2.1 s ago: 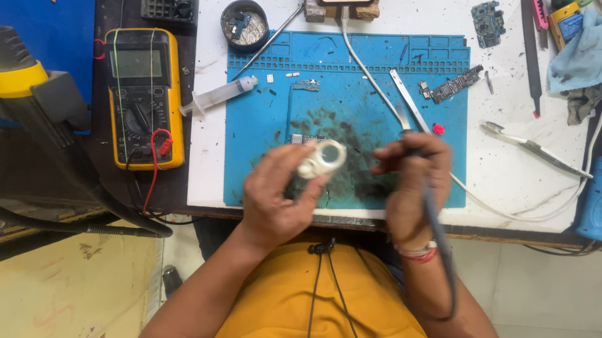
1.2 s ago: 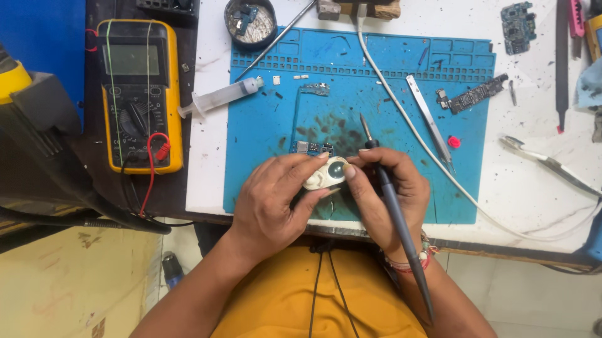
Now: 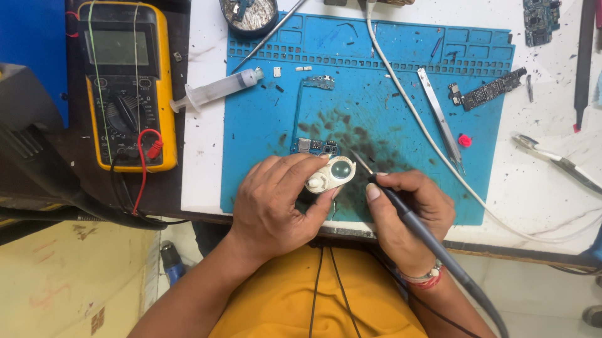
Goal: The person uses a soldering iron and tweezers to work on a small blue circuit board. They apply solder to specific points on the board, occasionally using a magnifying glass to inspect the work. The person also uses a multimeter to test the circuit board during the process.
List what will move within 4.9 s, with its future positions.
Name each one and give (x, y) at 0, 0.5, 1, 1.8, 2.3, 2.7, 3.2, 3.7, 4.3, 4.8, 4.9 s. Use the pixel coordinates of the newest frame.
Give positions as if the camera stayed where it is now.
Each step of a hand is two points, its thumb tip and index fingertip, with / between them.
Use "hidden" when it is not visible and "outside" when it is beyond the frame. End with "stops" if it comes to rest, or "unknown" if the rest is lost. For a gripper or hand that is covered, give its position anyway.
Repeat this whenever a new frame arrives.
dark gray soldering iron: (406, 215) (401, 217) (398, 218) (397, 219) stops
right hand: (375, 187)/(383, 179) (365, 191)/(374, 186) (362, 193)/(372, 188) stops

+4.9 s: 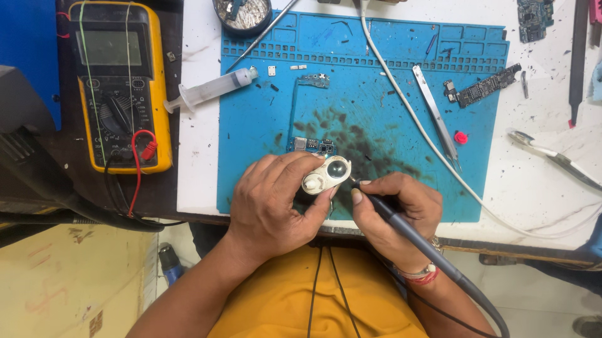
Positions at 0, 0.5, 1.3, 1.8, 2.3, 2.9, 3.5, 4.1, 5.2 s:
dark gray soldering iron: (394, 219) (394, 220) (395, 222) (406, 215) (419, 200) (411, 202) stops
right hand: (358, 191)/(366, 188) (359, 192)/(368, 189) (359, 194)/(368, 190) (372, 185)/(388, 177) (384, 179)/(387, 174) (372, 181)/(377, 177) stops

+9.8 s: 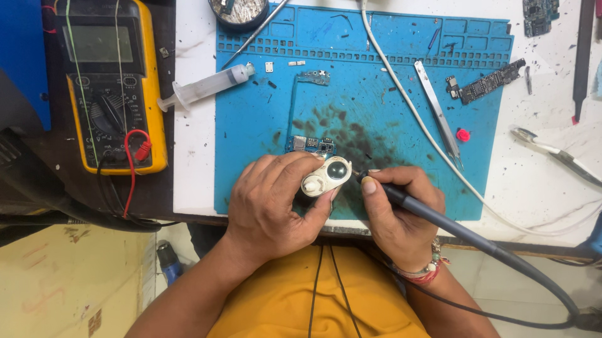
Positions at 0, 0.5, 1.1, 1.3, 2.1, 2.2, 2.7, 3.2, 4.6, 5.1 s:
white magnifying loupe: (326, 176) (327, 176) (327, 176) (326, 176) (322, 190) (315, 198) (307, 185) (354, 204) (302, 137) (303, 133)
dark gray soldering iron: (408, 202) (409, 201) (409, 201) (409, 201) (403, 201) (401, 199) (376, 208) (396, 176) (392, 171) (418, 159)
small blue circuit board with a long thin arm: (310, 145) (310, 145) (310, 145) (310, 145) (348, 168) (345, 169) (350, 168) (342, 149) (352, 139) (345, 137)
left hand: (330, 190)/(320, 161) (329, 191)/(319, 160) (329, 191)/(319, 160) (330, 191)/(318, 160) (327, 207)/(309, 175) (321, 213)/(303, 180) (313, 199)/(296, 172) (354, 222)/(343, 189) (304, 156)/(292, 120) (308, 152)/(293, 117)
right hand: (369, 178)/(377, 174) (370, 177)/(377, 174) (369, 176)/(377, 172) (370, 177)/(378, 172) (374, 171)/(393, 147) (361, 175)/(393, 146) (349, 192)/(366, 157) (371, 159)/(404, 126) (366, 155)/(387, 121) (385, 150)/(425, 107)

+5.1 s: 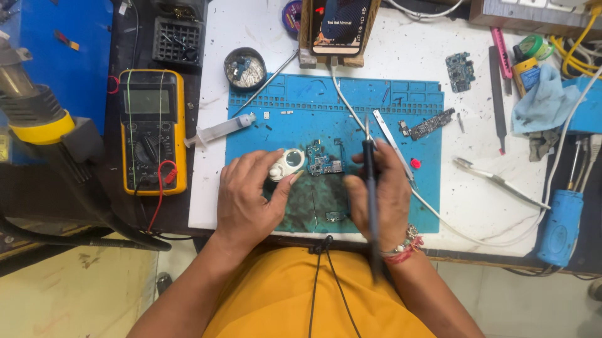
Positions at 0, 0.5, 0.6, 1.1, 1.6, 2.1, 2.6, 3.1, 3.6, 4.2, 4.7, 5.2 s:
white magnifying loupe: (288, 163) (293, 161) (293, 165) (297, 175) (300, 177) stops
dark gray soldering iron: (371, 180) (351, 175) (350, 177) (367, 180) (372, 190) (426, 169) (377, 197) (364, 196) stops
left hand: (291, 177)/(280, 152) (296, 174)/(288, 151) (296, 177)/(288, 154) (299, 188)/(294, 161) (301, 190)/(295, 165) stops
right hand: (347, 174)/(372, 143) (327, 171)/(344, 143) (327, 172)/(341, 145) (349, 166)/(357, 152) (345, 178)/(356, 165) (413, 151)/(404, 146) (355, 176)/(358, 180) (342, 179)/(346, 181) stops

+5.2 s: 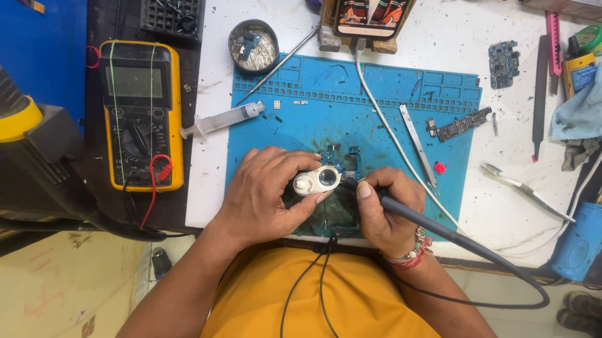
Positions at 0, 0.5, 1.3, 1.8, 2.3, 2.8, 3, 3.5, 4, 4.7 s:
white magnifying loupe: (318, 180) (318, 180) (318, 180) (318, 179) (318, 179) (314, 172) (279, 152) (273, 141) stops
left hand: (319, 196)/(314, 165) (320, 196)/(315, 166) (320, 196)/(315, 166) (320, 195)/(316, 169) (321, 195)/(316, 167) (316, 188)/(309, 161) (290, 166)/(274, 143) (318, 192)/(312, 175) (322, 195)/(316, 175) (324, 197)/(315, 175)
right hand: (363, 182)/(368, 185) (363, 182)/(367, 184) (362, 181)/(367, 183) (362, 180)/(367, 182) (362, 180)/(368, 182) (374, 176)/(376, 177) (367, 175)/(368, 166) (362, 181)/(368, 185) (357, 181)/(366, 188) (353, 184)/(364, 190)

